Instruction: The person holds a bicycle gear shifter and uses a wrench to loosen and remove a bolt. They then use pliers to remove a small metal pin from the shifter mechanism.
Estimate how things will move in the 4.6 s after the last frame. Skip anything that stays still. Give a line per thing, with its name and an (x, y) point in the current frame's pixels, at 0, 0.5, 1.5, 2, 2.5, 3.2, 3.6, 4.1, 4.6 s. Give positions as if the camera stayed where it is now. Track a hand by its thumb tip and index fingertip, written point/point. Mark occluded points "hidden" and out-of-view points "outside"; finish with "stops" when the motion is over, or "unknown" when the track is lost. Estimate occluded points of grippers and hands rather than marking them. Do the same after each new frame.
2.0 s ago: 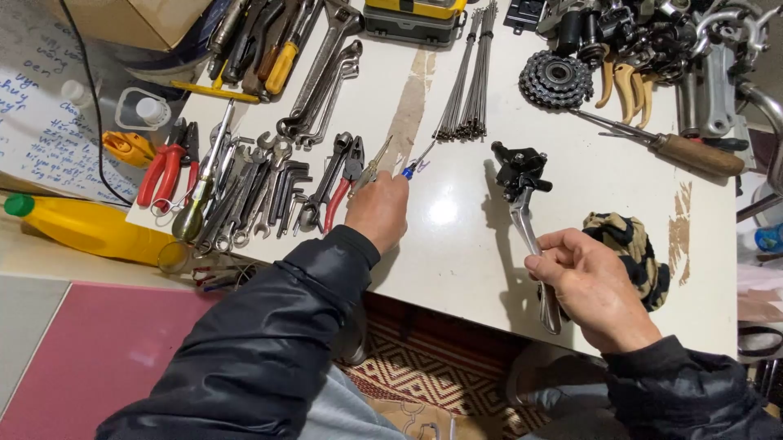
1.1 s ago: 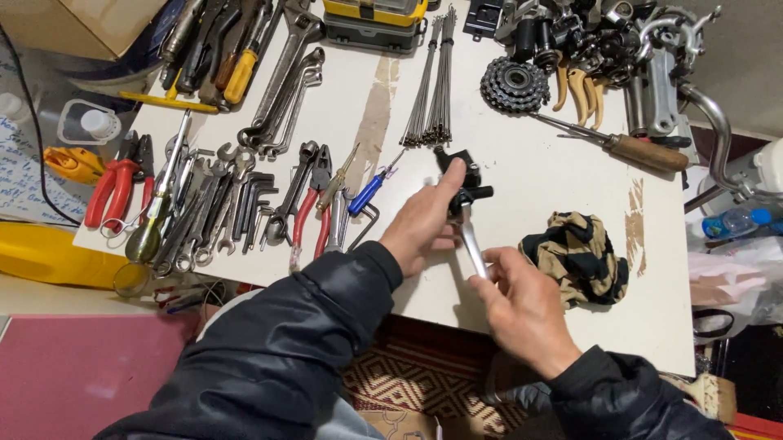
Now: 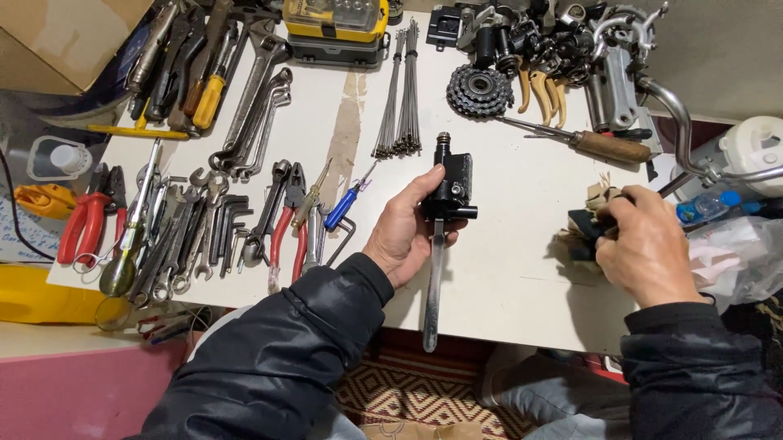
black brake lever assembly with silver handle: (439, 222) (445, 224) (433, 227) (308, 141) (201, 147) (184, 147) (193, 147) stops
black and tan cloth: (596, 229) (590, 246) stops
left hand: (440, 170)/(458, 183) (421, 161)/(469, 184) (432, 167)/(425, 180) (211, 108)/(261, 106) (56, 145)/(113, 114) (37, 140)/(121, 108) (55, 141)/(126, 108) (67, 142)/(139, 118) (62, 140)/(137, 121)
right hand: (613, 241)/(610, 210) (529, 226)/(534, 212) (442, 285)/(440, 271) (454, 204)/(440, 216) (338, 287)/(343, 276) (299, 254)/(319, 250) (301, 255)/(320, 245) (314, 252)/(325, 231) (313, 257)/(331, 233)

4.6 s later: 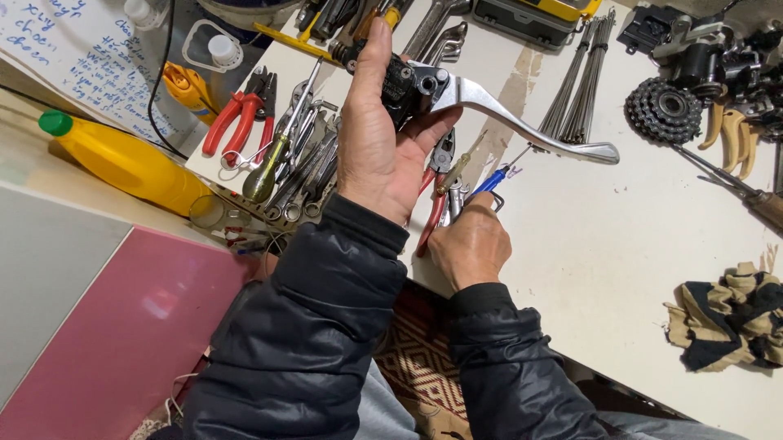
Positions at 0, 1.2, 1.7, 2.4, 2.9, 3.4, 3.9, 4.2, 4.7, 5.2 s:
black brake lever assembly with silver handle: (461, 92) hidden hidden (512, 126) (541, 136) (622, 222) (637, 228) (655, 236) (673, 244) (677, 252)
larger open-end wrench: (455, 205) (456, 216) (499, 239) (486, 235) (583, 248) (630, 270) (672, 277) (672, 275) (684, 270) (707, 273)
small dark open-end wrench: hidden hidden (505, 218) (498, 220) (590, 242) (636, 255) hidden hidden hidden hidden
right hand: (452, 232)/(474, 213) (468, 241)/(470, 240) (494, 243)/(497, 230) (485, 237)/(498, 221) (588, 260)/(600, 255) (635, 271)/(633, 279) (665, 286)/(644, 265) (665, 277)/(653, 265) (676, 279)/(673, 243) (692, 279)/(701, 245)

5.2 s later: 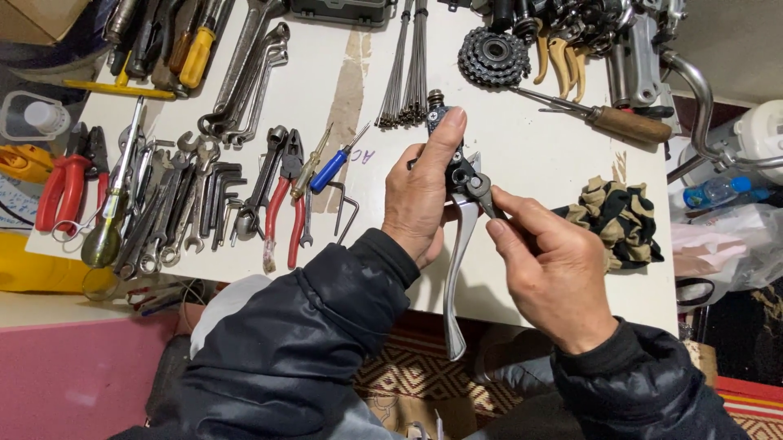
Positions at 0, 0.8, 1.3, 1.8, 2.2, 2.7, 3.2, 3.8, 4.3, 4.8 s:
black brake lever assembly with silver handle: (464, 205) (466, 211) (460, 203) (444, 191) (448, 187) (461, 196) (471, 196) (455, 199) (427, 206) (413, 202)
larger open-end wrench: (495, 216) (490, 215) (496, 233) (494, 233) (482, 242) (483, 250) (483, 241) (461, 249) (425, 260) (411, 253)
left hand: (459, 115)/(454, 152) (457, 126)/(450, 161) (450, 129)/(457, 159) (412, 124)/(466, 154) (411, 120)/(466, 157) (427, 128)/(489, 187) (454, 157)/(468, 165) (486, 201)/(490, 187) (452, 205)/(437, 199) (423, 206)/(421, 195)
right hand: (493, 224)/(492, 191) (490, 211)/(483, 198) (486, 213)/(477, 201) (486, 223)/(472, 196) (479, 226)/(465, 200) (478, 229)/(473, 200) (484, 221)/(478, 201) (468, 229)/(469, 200) (488, 228)/(497, 205) (502, 233)/(502, 216)

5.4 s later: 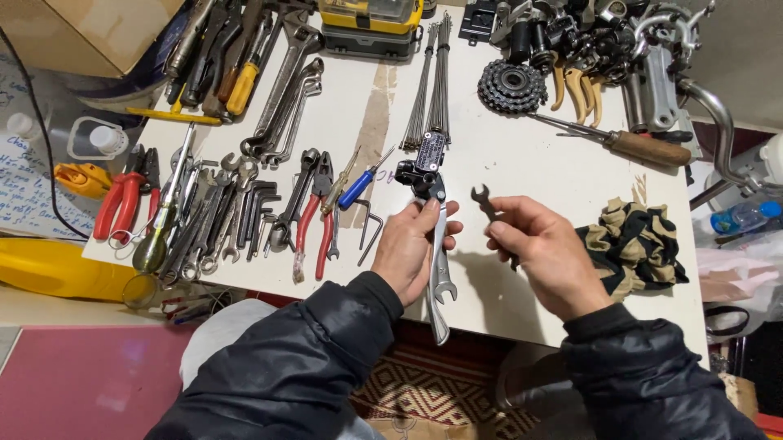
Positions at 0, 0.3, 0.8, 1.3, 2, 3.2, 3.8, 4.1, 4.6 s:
black brake lever assembly with silver handle: (434, 208) (437, 208) (449, 210) (458, 211) (466, 220) (457, 234) (456, 250) (458, 253) (460, 256)
larger open-end wrench: (442, 254) (441, 257) (447, 266) (451, 263) (453, 272) (453, 292) (444, 303) (440, 303) (454, 307)
small dark open-end wrench: (495, 224) (482, 243) (481, 250) (490, 247) (494, 248) (485, 246) (484, 253) (483, 254) (492, 270)
left hand: (435, 201)/(444, 200) (438, 202)/(449, 203) (451, 208)/(465, 215) (456, 207)/(468, 217) (464, 215)/(478, 226) (475, 227)/(483, 260) (473, 242)/(482, 267) (469, 233)/(476, 269) (468, 259)/(476, 270)
right hand: (492, 227)/(483, 208) (471, 231)/(460, 233) (468, 231)/(468, 238) (479, 231)/(478, 240) (489, 236)/(482, 242) (485, 243)/(498, 262) (503, 261)/(499, 260) (493, 254)/(505, 263) (489, 269)/(488, 278)

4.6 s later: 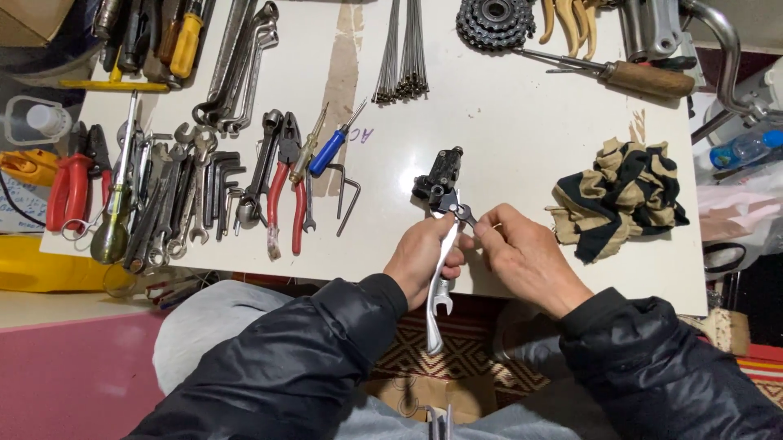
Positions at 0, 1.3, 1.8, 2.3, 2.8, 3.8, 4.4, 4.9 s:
black brake lever assembly with silver handle: (445, 218) (433, 218) (432, 219) (435, 222) (431, 221) stops
larger open-end wrench: (443, 271) (422, 268) (430, 271) (430, 275) (419, 273) stops
small dark open-end wrench: (481, 230) (477, 210) (476, 231) (479, 247) (483, 212) (460, 261) (469, 226) (489, 209)
left hand: (454, 220)/(463, 230) (450, 235)/(451, 232) (453, 233)/(452, 234) (453, 240)/(453, 238) (447, 238)/(446, 235) (452, 240)/(448, 232) (447, 238)/(443, 229) (445, 236)/(439, 231)
right hand: (478, 228)/(477, 238) (475, 206)/(467, 205) (476, 233)/(471, 238) (468, 235)/(469, 245) (489, 206)/(479, 212) (450, 238)/(452, 254) (466, 223)/(472, 235) (489, 212)/(490, 227)

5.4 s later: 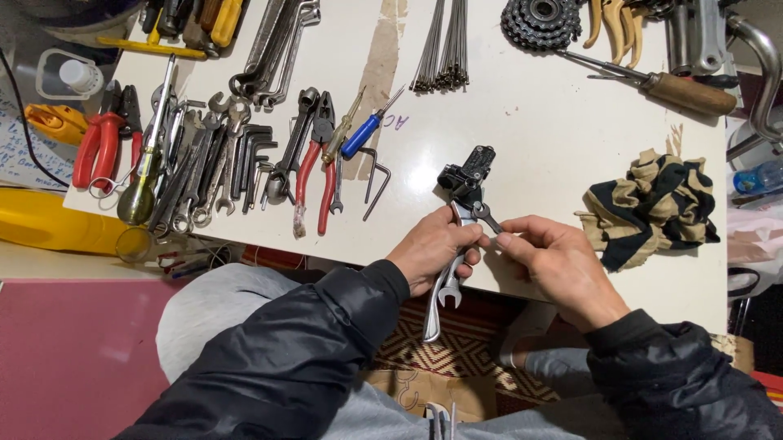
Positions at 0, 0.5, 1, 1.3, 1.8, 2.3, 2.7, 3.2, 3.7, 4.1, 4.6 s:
small dark open-end wrench: (502, 236) (508, 212) (515, 207) (526, 207) (507, 229) (489, 256) (502, 229) (512, 212) (497, 253) (511, 213) (516, 206)
right hand: (501, 239)/(495, 232) (512, 217)/(503, 205) (522, 214)/(514, 206) (533, 205)/(521, 219) (513, 229)/(497, 229) (484, 238)/(481, 248) (508, 231)/(503, 236) (521, 220)/(509, 221) (492, 246)/(488, 250) (523, 216)/(511, 211) (525, 209)/(512, 220)

